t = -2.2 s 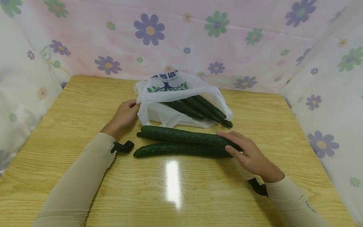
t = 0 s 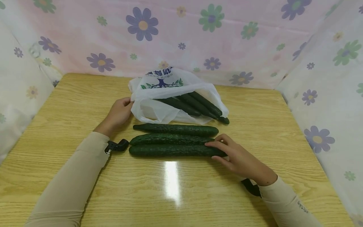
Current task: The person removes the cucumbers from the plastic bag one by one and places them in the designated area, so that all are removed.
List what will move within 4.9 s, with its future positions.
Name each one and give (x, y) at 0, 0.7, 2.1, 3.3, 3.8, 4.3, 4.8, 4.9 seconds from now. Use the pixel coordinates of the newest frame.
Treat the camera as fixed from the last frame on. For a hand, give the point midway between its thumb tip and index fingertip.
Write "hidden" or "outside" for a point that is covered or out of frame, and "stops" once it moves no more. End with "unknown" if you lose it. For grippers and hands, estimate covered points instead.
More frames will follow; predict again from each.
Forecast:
right hand: (213, 153) (215, 154) (196, 115) (201, 110) (201, 109) (200, 104) stops

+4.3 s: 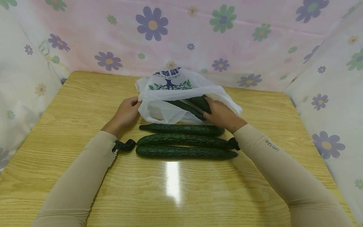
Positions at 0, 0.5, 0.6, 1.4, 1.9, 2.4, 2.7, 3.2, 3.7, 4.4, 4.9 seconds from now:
thick dark green cucumber: (195, 100) (193, 99) (193, 99) (195, 102) (200, 108) (204, 115) (204, 120) (199, 129) (192, 141) (188, 153) (186, 159)
right hand: (207, 105) (209, 106) (209, 107) (219, 115) (228, 123) (232, 130) (232, 134) (230, 141) (223, 147) (220, 156) (219, 160)

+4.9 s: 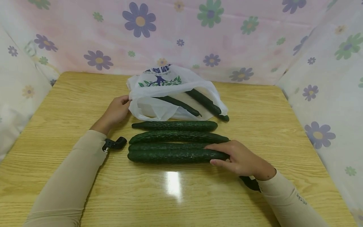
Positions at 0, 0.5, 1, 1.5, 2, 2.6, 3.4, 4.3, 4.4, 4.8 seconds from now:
right hand: (211, 155) (210, 157) (208, 159) (210, 161) (212, 162) (217, 163) (219, 162) (218, 156) (216, 148) (203, 127)

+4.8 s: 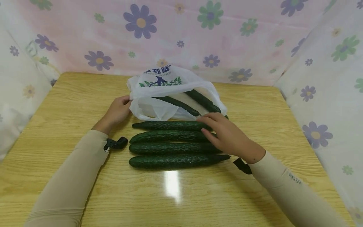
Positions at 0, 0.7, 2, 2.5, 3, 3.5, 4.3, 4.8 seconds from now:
long tapered dark cucumber: (195, 95) (195, 95) (195, 97) (195, 97) (195, 97) (194, 95) (192, 109) (193, 124)
right hand: (203, 127) (198, 109) (206, 104) (207, 104) (209, 102) (207, 100) (220, 122) (223, 135)

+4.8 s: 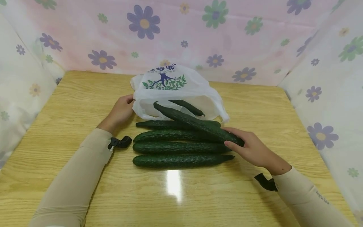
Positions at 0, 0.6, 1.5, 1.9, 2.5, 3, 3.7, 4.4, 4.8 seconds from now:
long tapered dark cucumber: (197, 124) (190, 135) (182, 166) (184, 172) stops
right hand: (227, 135) (220, 144) (212, 166) (212, 170) (212, 170) (213, 172) (216, 176) (217, 174) (211, 176)

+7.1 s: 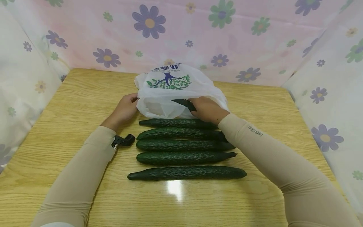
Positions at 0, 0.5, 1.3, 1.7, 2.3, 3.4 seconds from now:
dark green cucumber: (178, 102) (178, 102) (185, 103) (184, 104) (188, 109) (188, 148)
right hand: (192, 106) (191, 102) (190, 103) (196, 110) (212, 123) (218, 155)

